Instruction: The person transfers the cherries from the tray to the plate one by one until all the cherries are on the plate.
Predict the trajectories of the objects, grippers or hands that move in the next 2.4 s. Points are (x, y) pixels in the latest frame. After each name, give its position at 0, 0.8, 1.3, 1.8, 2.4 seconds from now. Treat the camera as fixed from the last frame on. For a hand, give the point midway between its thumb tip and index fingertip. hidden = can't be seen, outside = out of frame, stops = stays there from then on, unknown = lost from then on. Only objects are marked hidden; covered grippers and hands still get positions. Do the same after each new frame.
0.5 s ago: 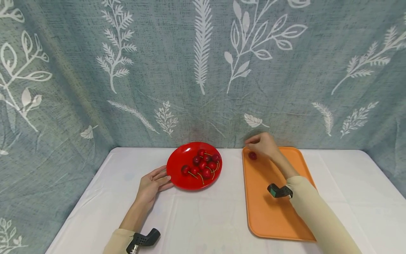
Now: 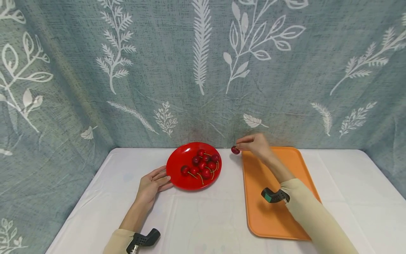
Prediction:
dark red cherry: (235, 150) (210, 148) (208, 151) stops
right hand: (228, 143) (215, 147) (212, 150) (218, 148) unknown

